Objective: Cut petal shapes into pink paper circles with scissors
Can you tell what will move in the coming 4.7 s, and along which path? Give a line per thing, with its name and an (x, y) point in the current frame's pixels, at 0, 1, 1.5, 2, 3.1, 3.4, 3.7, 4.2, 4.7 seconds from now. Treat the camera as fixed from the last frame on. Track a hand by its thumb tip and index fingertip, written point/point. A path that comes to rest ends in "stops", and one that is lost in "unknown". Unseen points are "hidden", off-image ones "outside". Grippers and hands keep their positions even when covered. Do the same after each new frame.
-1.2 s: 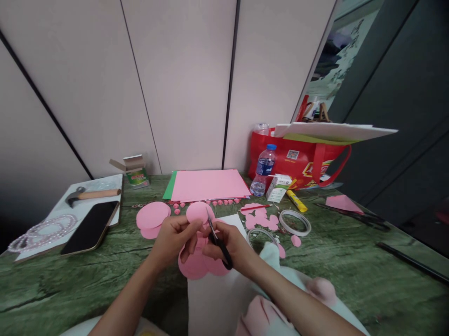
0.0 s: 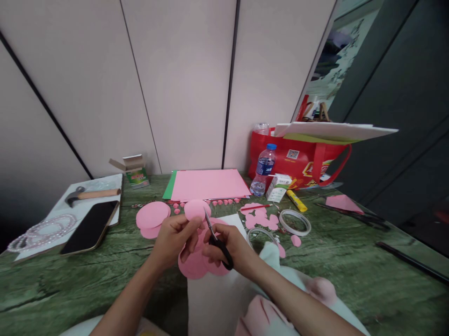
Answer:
black-handled scissors: (216, 241) (218, 240) (215, 243) (216, 241) (216, 242) (215, 243) (216, 243) (218, 236) (226, 227)
spiral-cut pink paper circle: (197, 214) (200, 213) (200, 213) (203, 214) (200, 215) (200, 217) (201, 219) (199, 223) (208, 235)
left hand: (200, 220)/(202, 233) (193, 213)/(191, 229) (200, 218)/(201, 231) (202, 223)/(202, 240) (196, 215)/(196, 228) (197, 220)/(194, 238) (199, 222)/(199, 239) (195, 217)/(194, 233) (211, 232)/(206, 247)
right hand: (199, 253)/(206, 244) (201, 253)/(207, 242) (199, 258)/(205, 245) (201, 258)/(205, 237) (201, 255)/(208, 244) (201, 262)/(205, 244) (201, 264)/(204, 241) (202, 242)/(208, 243) (209, 229)/(215, 222)

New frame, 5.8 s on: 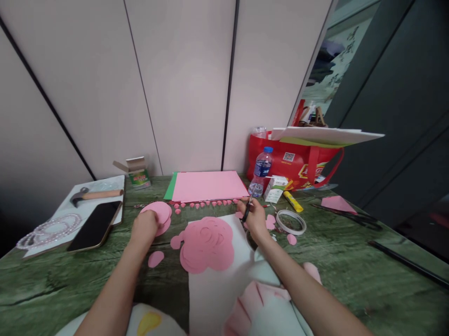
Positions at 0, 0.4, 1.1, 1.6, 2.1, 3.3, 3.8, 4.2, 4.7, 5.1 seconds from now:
black-handled scissors: (248, 207) (244, 207) (230, 217) (223, 222) (218, 235) (150, 211) (150, 210) (151, 211) (152, 212) (157, 212)
uncut pink paper circle: (157, 214) (158, 213) (206, 206) (189, 198) (197, 203) (120, 194) (120, 193) (123, 195) (126, 196) (132, 195)
left hand: (159, 224)/(158, 222) (155, 214)/(157, 217) (200, 215)/(198, 216) (197, 212)/(199, 219) (204, 216)/(205, 227) (137, 195)/(140, 197) (136, 195)/(138, 197) (136, 196)/(139, 198) (139, 197)/(141, 198) (145, 197)/(148, 198)
right hand: (239, 201)/(241, 200) (233, 202)/(234, 206) (216, 216)/(219, 214) (209, 229)/(212, 221) (205, 248)/(208, 234) (161, 259)/(158, 250) (168, 253)/(164, 243) unknown

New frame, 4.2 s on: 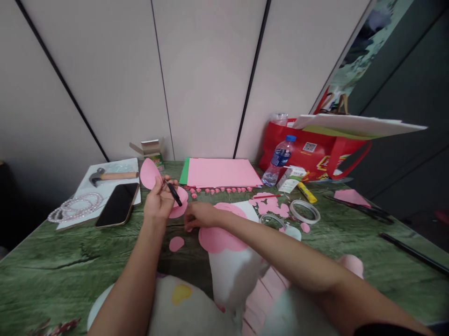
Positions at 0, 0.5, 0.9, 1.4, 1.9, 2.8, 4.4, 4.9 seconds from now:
black-handled scissors: (173, 192) (174, 193) (179, 193) (179, 194) (180, 195) (183, 197) (183, 181) (183, 185)
uncut pink paper circle: (150, 175) (152, 175) (158, 175) (158, 176) (159, 176) (163, 176) (165, 162) (165, 165)
oval pink paper scrap: (177, 244) (185, 233) hidden hidden hidden hidden hidden hidden
left hand: (158, 177)/(162, 178) (160, 178)/(164, 179) (166, 178)/(171, 179) (165, 179)/(170, 181) (166, 179)/(171, 181) (171, 179)/(176, 182) (173, 167)/(175, 166) (173, 170)/(176, 169)

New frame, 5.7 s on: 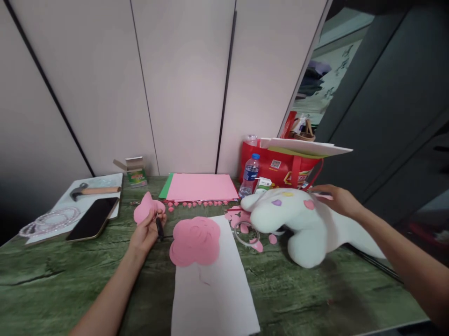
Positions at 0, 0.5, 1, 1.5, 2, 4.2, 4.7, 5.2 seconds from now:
black-handled scissors: (159, 227) (161, 227) (158, 229) (163, 227) (168, 244) hidden hidden outside
uncut pink paper circle: (144, 209) (146, 208) (145, 209) (145, 213) (169, 210) (172, 219) (180, 224) (181, 225)
white paper sheet: (212, 282) (204, 279) (188, 279) (191, 282) (188, 288) stops
left hand: (153, 213)/(155, 211) (153, 213)/(155, 210) (153, 216)/(157, 212) (158, 214)/(160, 212) (170, 218)/(177, 218) (179, 232)/(176, 247) (185, 236)/(182, 252) (189, 239)/(189, 250)
right hand: (314, 196)/(311, 192) (238, 312)/(226, 273) (218, 248)/(211, 234) (208, 228)/(204, 225) (168, 248)/(165, 242) unknown

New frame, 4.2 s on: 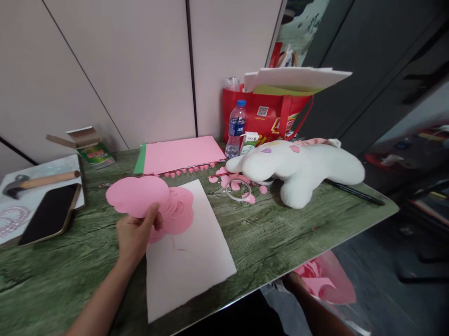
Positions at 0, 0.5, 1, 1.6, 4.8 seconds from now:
black-handled scissors: hidden hidden (316, 288) (175, 226) hidden
uncut pink paper circle: (146, 196) (158, 199) (157, 200) (136, 200) outside
white plush unicorn: (302, 166) (302, 166) (302, 166) (302, 166) (353, 302)
left hand: (158, 208)/(159, 224) (167, 210)/(168, 227) (171, 213)/(174, 224) (152, 207)/(152, 207) (24, 197)/(40, 205)

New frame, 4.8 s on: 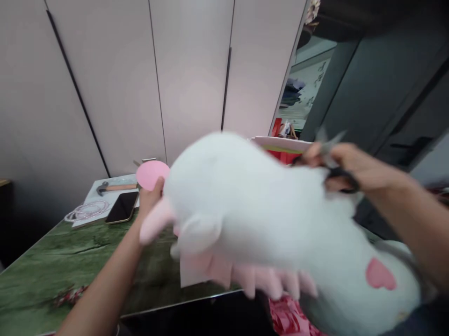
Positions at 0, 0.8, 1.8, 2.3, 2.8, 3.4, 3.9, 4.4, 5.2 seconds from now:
black-handled scissors: (333, 168) (230, 230) (229, 252) (238, 248) (224, 196) (216, 204) (274, 242) (250, 222) (216, 197)
uncut pink paper circle: (152, 175) (183, 194) (176, 215) (187, 211) (199, 178) (194, 195) (174, 181) (189, 165) (193, 186)
white plush unicorn: (288, 224) (248, 241) (248, 241) (248, 241) (248, 241) (248, 247) (248, 251) (216, 267) (221, 241)
white paper sheet: (194, 271) (194, 271) (193, 264) (206, 243) (201, 238) stops
left hand: (166, 180)/(166, 185) (192, 192)/(195, 198) (178, 217)/(181, 230) (191, 214)/(193, 226) (204, 182)/(207, 188) (200, 198)/(203, 210) (182, 186)/(186, 199) (196, 174)/(201, 183) (198, 188)/(201, 195)
right hand: (306, 168)/(304, 162) (228, 240)/(229, 237) (222, 280)/(226, 248) (238, 266)/(232, 246) (223, 190)/(222, 194) (209, 201)/(210, 203) (265, 244)/(262, 238) (235, 214)/(236, 213) (209, 194)/(210, 196)

